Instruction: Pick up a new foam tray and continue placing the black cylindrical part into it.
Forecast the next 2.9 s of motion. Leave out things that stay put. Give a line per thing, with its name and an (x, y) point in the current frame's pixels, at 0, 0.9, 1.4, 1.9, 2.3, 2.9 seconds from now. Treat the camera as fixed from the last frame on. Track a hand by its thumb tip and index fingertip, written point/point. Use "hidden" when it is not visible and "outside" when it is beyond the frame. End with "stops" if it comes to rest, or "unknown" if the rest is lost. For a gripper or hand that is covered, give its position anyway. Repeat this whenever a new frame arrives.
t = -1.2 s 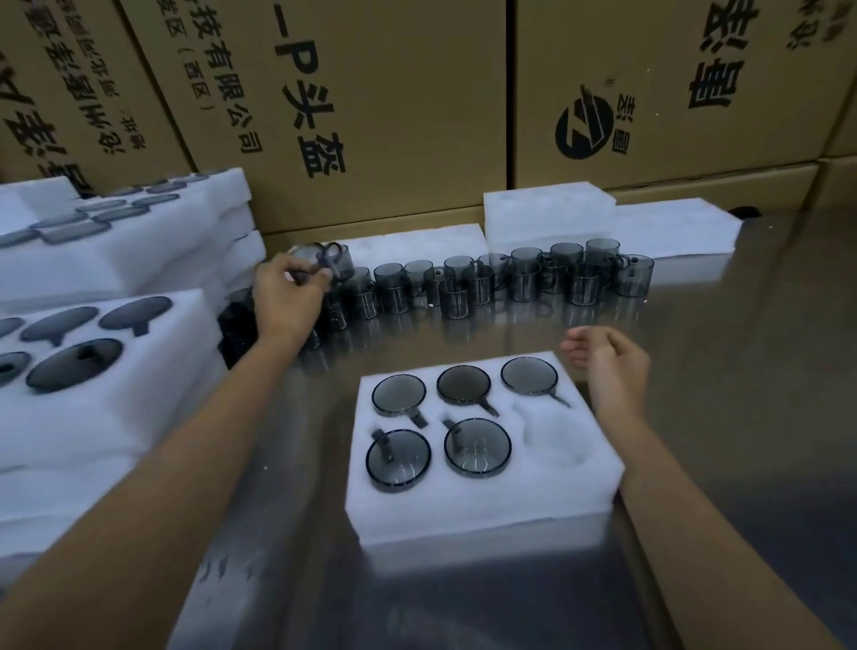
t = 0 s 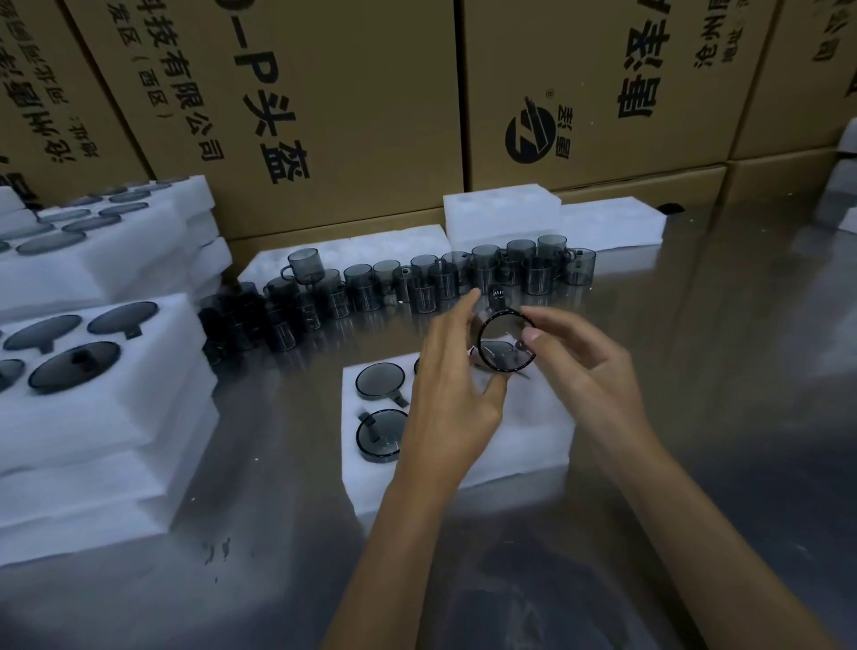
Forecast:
smoky black glass cup with handle: (506, 340) (526, 390) (519, 390) (521, 399) (521, 403) (513, 395)
left hand: (507, 370)/(483, 293) (556, 420)/(507, 390) (538, 414)/(500, 365) (499, 387)/(501, 382) (500, 391)/(487, 353) (458, 361)/(467, 322)
right hand: (525, 333)/(524, 309) (535, 358)/(530, 377) (526, 358)/(518, 373) (524, 382)/(511, 374) (527, 391)/(511, 383) (507, 383)/(498, 355)

